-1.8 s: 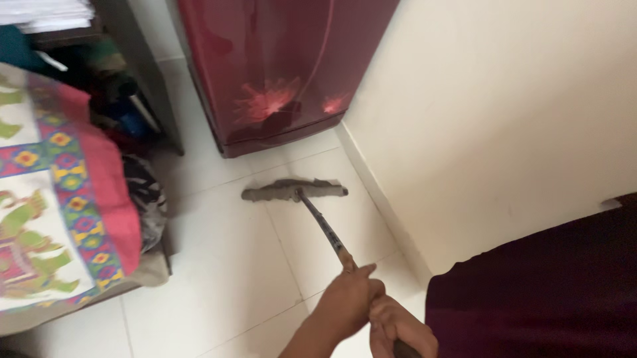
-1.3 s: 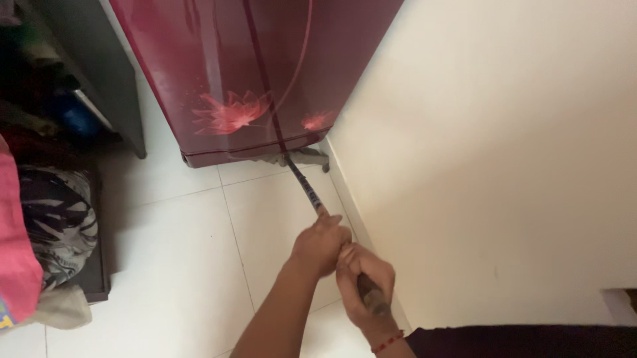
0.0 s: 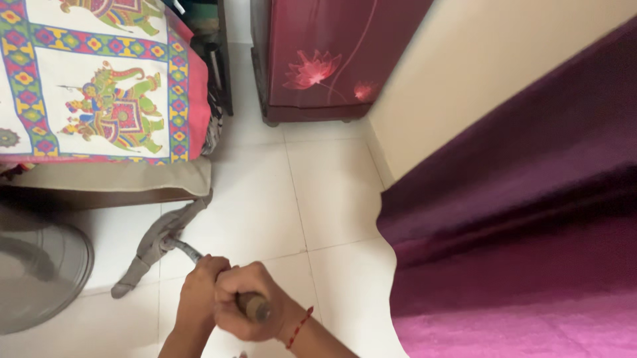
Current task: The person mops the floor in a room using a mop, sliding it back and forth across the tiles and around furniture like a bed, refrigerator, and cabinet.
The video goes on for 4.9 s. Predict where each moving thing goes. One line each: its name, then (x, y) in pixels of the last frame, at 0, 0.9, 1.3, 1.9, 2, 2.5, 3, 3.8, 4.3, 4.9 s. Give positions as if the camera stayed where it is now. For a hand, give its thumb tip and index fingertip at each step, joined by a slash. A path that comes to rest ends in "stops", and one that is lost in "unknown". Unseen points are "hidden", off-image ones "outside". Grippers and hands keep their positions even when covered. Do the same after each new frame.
long-handled mop with grey cloth head: (181, 246) (429, 303) (320, 331) outside outside outside outside outside outside outside
left hand: (234, 273)/(227, 272) outside/(517, 346) (408, 353)/(392, 355) outside outside outside outside outside outside outside
right hand: (219, 316)/(239, 313) outside outside outside outside outside outside outside outside outside

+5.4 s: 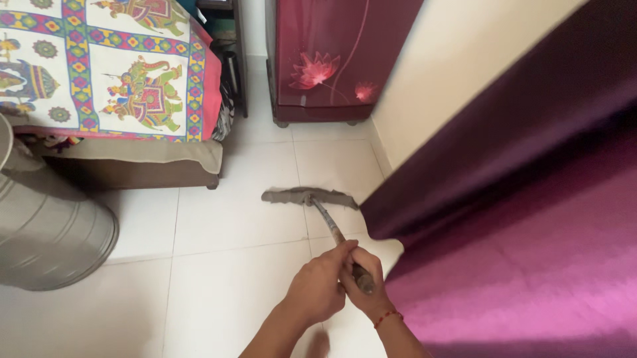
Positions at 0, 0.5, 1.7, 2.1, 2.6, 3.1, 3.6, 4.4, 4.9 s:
long-handled mop with grey cloth head: (325, 217) (329, 127) (412, 258) outside outside (307, 272) (220, 306) outside outside
left hand: (337, 284)/(353, 245) (314, 215)/(317, 203) (433, 339)/(441, 328) outside outside outside outside outside outside
right hand: (339, 266)/(347, 271) (345, 169)/(354, 170) outside outside outside outside outside outside outside

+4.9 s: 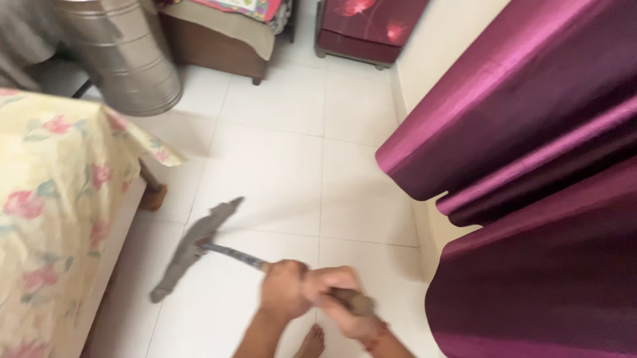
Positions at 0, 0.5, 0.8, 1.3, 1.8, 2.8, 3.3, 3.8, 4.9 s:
long-handled mop with grey cloth head: (228, 252) (198, 301) (333, 299) (379, 271) (353, 149) (341, 24) (356, 38) (372, 93) (388, 46)
left hand: (317, 291)/(306, 283) (280, 317)/(270, 309) (428, 331)/(411, 325) (434, 341)/(428, 331) (333, 215)/(329, 206) (304, 100)/(302, 103) (348, 76)/(347, 75) (375, 103)/(375, 105) (356, 93)/(355, 98)
right hand: (320, 297)/(323, 289) (280, 350)/(287, 357) (453, 357)/outside (462, 357)/outside (378, 197)/(387, 203) (345, 50)/(351, 50) (375, 64)/(378, 66) (397, 137)/(399, 141) (392, 77)/(399, 77)

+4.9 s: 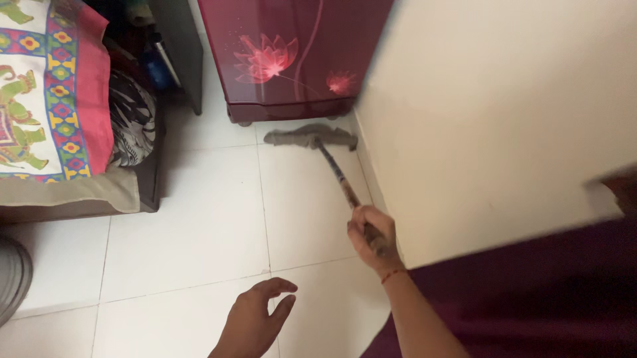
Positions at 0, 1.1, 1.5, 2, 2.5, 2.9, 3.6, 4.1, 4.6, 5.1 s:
long-handled mop with grey cloth head: (332, 165) outside outside outside outside outside outside outside (229, 214) (232, 120)
left hand: (291, 298)/(293, 290) outside outside outside outside outside outside outside (288, 309)/(287, 307) (275, 202)/(275, 196)
right hand: (352, 224)/(364, 231) outside outside outside outside outside outside outside (262, 342)/(270, 353) (257, 190)/(267, 190)

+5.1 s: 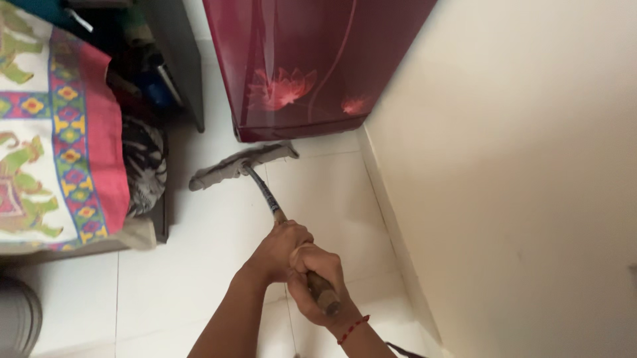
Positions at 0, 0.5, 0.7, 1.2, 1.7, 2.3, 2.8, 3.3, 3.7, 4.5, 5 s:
long-handled mop with grey cloth head: (260, 184) (243, 141) (240, 134) (308, 124) (339, 132) (242, 190) (292, 192) (394, 195) (363, 236) (269, 313) (427, 357)
left hand: (305, 263)/(304, 255) (298, 204)/(296, 201) (302, 193)/(301, 190) (417, 155)/(401, 163) (448, 164)/(437, 168) (330, 219)/(321, 218) (387, 197)/(373, 203) (516, 229)/(498, 230) (466, 285)/(442, 281) (328, 342)/(315, 324) outside
right hand: (296, 277)/(308, 280) (281, 195)/(286, 209) (282, 185)/(293, 197) (430, 139)/(436, 147) (481, 145)/(493, 150) (326, 222)/(345, 229) (413, 192)/(420, 209) (574, 209)/(587, 232) (480, 285)/(486, 303) outside outside

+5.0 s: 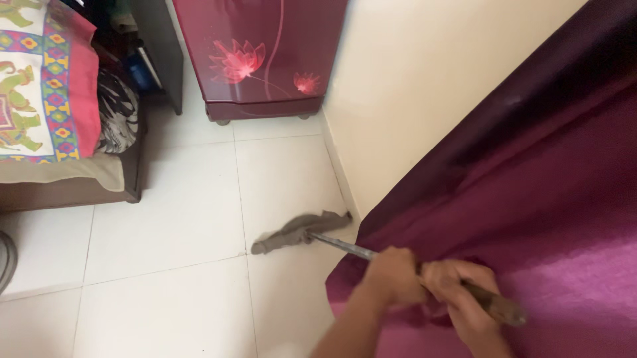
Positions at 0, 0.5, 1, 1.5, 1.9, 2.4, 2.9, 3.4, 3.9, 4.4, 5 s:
long-handled mop with grey cloth head: (334, 242) (216, 273) outside (101, 253) (268, 174) (290, 207) outside (6, 307) (184, 142) (315, 131) (197, 216)
left hand: (428, 287)/(408, 279) (317, 301)/(305, 293) outside (228, 233)/(221, 232) (368, 204)/(360, 202) (400, 227)/(383, 233) (122, 273)/(123, 274) (156, 253)/(150, 249) (271, 151)/(274, 149) (408, 159)/(398, 157) (288, 246)/(277, 247)
right hand: (440, 278)/(442, 289) (292, 310)/(298, 320) outside (187, 247)/(205, 259) (387, 177)/(396, 190) (420, 206)/(431, 228) (31, 295)/(52, 304) (82, 253)/(95, 263) (282, 106)/(293, 119) (449, 101)/(452, 123) (277, 246)/(276, 246)

